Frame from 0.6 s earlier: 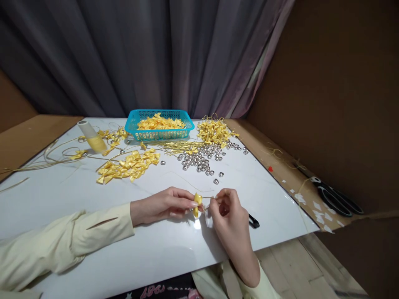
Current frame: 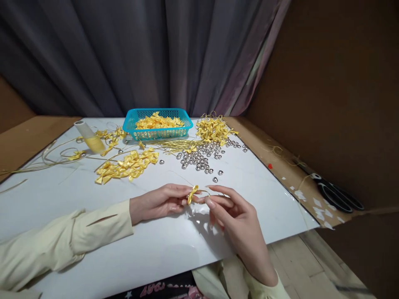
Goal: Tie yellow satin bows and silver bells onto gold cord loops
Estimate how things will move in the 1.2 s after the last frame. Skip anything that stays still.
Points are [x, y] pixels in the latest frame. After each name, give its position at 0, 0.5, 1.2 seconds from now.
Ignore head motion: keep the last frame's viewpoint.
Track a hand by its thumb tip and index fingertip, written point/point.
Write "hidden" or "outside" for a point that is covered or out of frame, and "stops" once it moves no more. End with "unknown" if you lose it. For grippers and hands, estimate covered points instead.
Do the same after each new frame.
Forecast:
yellow satin bow with bell and cord loop: [193, 194] [184, 199] [182, 208]
left hand: [195, 193]/[197, 197] [193, 198]/[196, 199] [197, 202]/[198, 205]
right hand: [208, 198]/[206, 189] [207, 194]/[193, 183] [190, 214]/[178, 207]

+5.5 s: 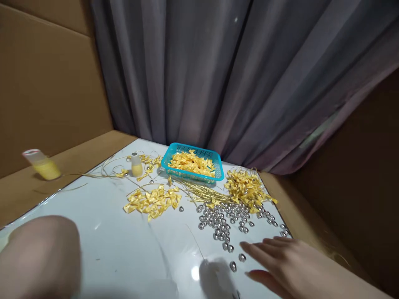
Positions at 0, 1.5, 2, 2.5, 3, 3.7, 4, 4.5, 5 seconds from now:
thin gold cord: [195, 241] [195, 241] [197, 257] [194, 255] [189, 242] [187, 242] [187, 242] [189, 238] [189, 243]

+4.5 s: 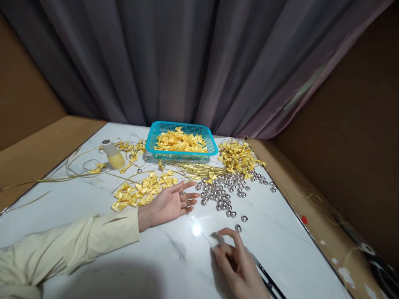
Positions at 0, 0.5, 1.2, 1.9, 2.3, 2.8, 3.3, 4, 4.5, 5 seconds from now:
thin gold cord: [198, 221] [199, 226] [198, 226] [197, 225] [189, 216] [191, 209] [192, 208] [196, 209] stops
left hand: [185, 182]/[195, 183] [185, 183]/[196, 186] [185, 184]/[196, 187] [188, 186]/[199, 191] [194, 202]/[206, 203] [197, 204]/[204, 210] [197, 201]/[191, 209] [199, 203]/[190, 213] [199, 203]/[198, 211] [198, 207]/[202, 215]
right hand: [217, 243]/[215, 237] [219, 240]/[219, 235] [219, 240]/[219, 236] [217, 241]/[217, 237] [217, 227]/[207, 213] [202, 211]/[194, 213] [210, 209]/[200, 201] [208, 211]/[199, 217] [206, 213]/[201, 223] [208, 215]/[206, 224]

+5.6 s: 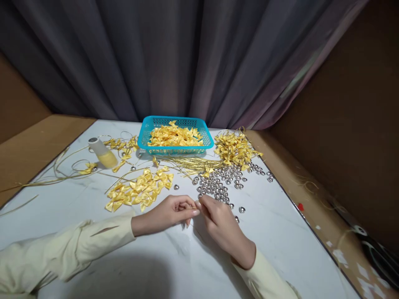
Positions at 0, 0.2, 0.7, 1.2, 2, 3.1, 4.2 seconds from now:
left hand: [199, 211]/[197, 215] [198, 210]/[194, 216] [196, 204]/[193, 211] [196, 202]/[193, 209] [196, 203]/[194, 209] [194, 201]/[193, 207] [194, 200]/[191, 206]
right hand: [202, 206]/[205, 215] [199, 204]/[204, 215] [198, 209]/[195, 216] [202, 206]/[200, 214] [205, 210]/[199, 218] [200, 206]/[193, 210] [201, 207]/[193, 210]

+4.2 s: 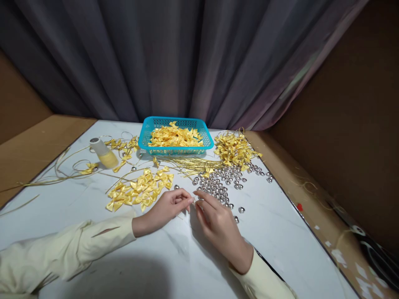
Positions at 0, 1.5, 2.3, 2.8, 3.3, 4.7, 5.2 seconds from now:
left hand: [194, 200]/[191, 206] [191, 208]/[196, 206] [187, 204]/[190, 206] [186, 204]/[190, 205] [188, 206]/[189, 210] [192, 204]/[195, 197] [189, 199]/[191, 191]
right hand: [201, 207]/[193, 210] [198, 207]/[190, 215] [199, 208]/[194, 211] [197, 208]/[194, 212] [193, 210]/[194, 214] [192, 207]/[188, 209] [196, 204]/[192, 211]

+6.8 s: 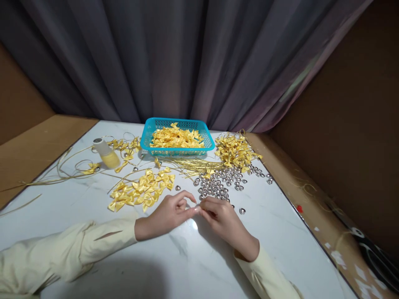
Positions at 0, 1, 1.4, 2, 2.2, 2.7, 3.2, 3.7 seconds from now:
left hand: [195, 206]/[194, 205] [194, 204]/[192, 212] [194, 203]/[191, 212] [193, 202]/[191, 211] [193, 202]/[191, 210] [193, 201]/[189, 210] [192, 201]/[187, 210] [192, 195]/[187, 204]
right hand: [198, 207]/[198, 217] [197, 216]/[201, 211] [197, 209]/[200, 210] [198, 209]/[202, 214] [199, 208]/[204, 215] [206, 208]/[207, 218] [209, 211]/[213, 223] [213, 206]/[214, 215]

